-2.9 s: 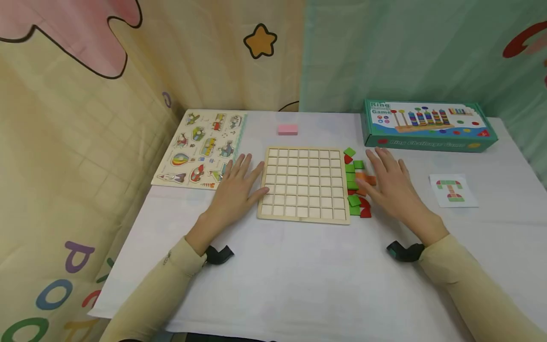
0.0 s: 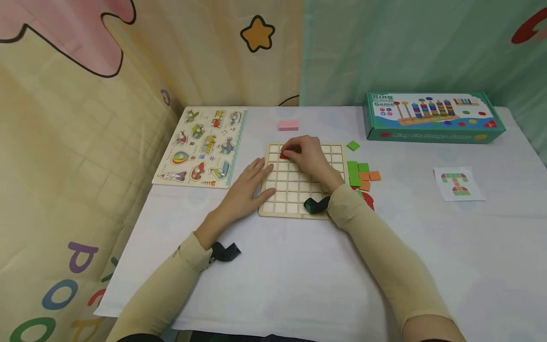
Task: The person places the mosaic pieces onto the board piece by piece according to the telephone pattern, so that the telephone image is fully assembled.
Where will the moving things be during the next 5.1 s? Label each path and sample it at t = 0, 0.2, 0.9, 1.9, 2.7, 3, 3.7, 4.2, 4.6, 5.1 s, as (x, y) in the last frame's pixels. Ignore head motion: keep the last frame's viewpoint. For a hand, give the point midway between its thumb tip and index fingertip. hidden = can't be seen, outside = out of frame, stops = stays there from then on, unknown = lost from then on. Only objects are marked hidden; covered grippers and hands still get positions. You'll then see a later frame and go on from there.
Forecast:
green square tile: (353, 145) (353, 145) hidden (352, 147) (305, 149) (296, 152) (295, 157) stops
right hand: (281, 150) (280, 154) (325, 138) (350, 146) (303, 143) (292, 147) (296, 156) (350, 158) (352, 163) (353, 158)

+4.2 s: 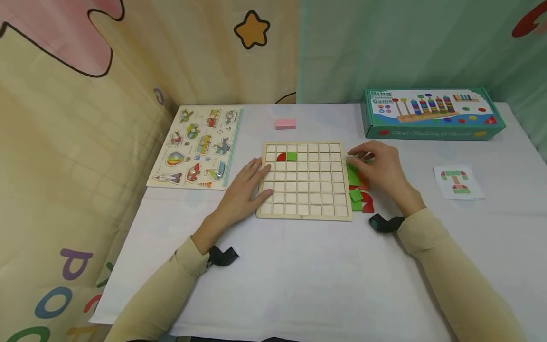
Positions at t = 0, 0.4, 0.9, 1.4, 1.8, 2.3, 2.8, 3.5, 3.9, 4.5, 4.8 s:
green square tile: (351, 163) (352, 163) (352, 162) (336, 165) (329, 170) (326, 165) stops
green square tile: (362, 165) (362, 165) hidden hidden hidden hidden hidden (364, 165) (331, 150) (287, 160) (284, 165)
right hand: (348, 157) (351, 162) (352, 157) (337, 159) (329, 165) (324, 165) (334, 162) (360, 164) (330, 146) (284, 152) (280, 159)

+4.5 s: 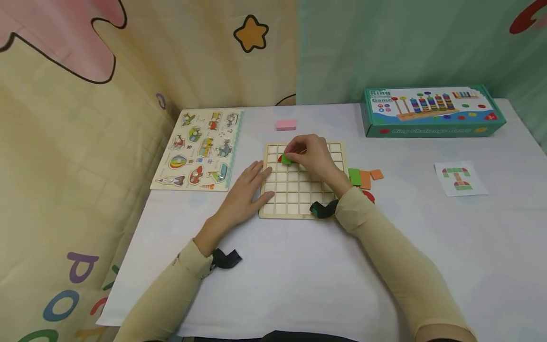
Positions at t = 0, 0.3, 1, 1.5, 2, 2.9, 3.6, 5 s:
green square tile: (354, 173) (354, 173) (354, 173) (354, 173) (354, 173) (331, 158) (303, 157) (303, 157)
right hand: (285, 153) (280, 160) (275, 168) (292, 159) (352, 167) (332, 160) (299, 158) (352, 170)

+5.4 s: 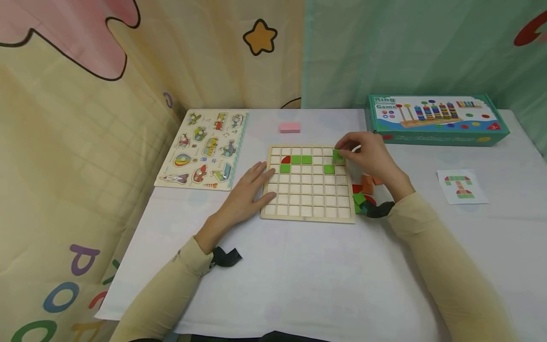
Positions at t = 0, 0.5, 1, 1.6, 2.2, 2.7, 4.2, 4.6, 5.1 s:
green square tile: (338, 155) (320, 158) stops
orange square tile: (378, 181) (378, 181) (378, 181) (378, 181) (378, 181) (383, 178) (308, 167) stops
right hand: (338, 150) (320, 153) (318, 157) (321, 154) (368, 168) (375, 174) (307, 165) stops

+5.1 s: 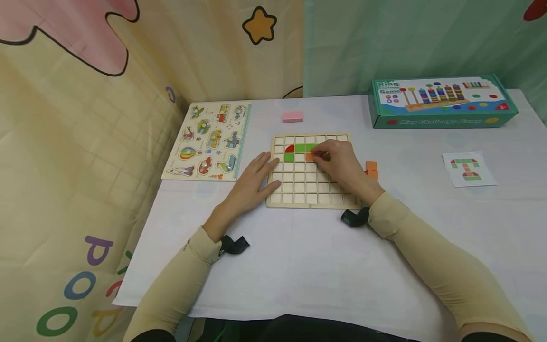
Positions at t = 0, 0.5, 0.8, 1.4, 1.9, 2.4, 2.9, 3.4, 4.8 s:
orange square tile: (371, 165) (371, 165) (371, 166) (371, 166) (370, 157) (335, 168) (315, 175) stops
right hand: (310, 155) (316, 155) (345, 153) (368, 166) (364, 156) (332, 161) (314, 172) (311, 178) (374, 175)

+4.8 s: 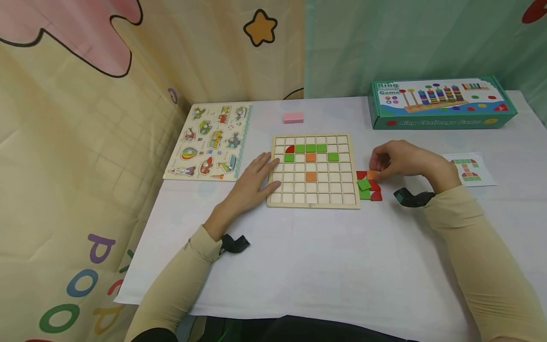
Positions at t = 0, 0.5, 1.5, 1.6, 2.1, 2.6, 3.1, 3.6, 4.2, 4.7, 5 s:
orange square tile: (373, 175) (356, 161) (316, 166) (315, 166) stops
right hand: (373, 175) (355, 158) (317, 163) (315, 164) (311, 169) (309, 170) (307, 173) (315, 165) (314, 175) (333, 165) (358, 165)

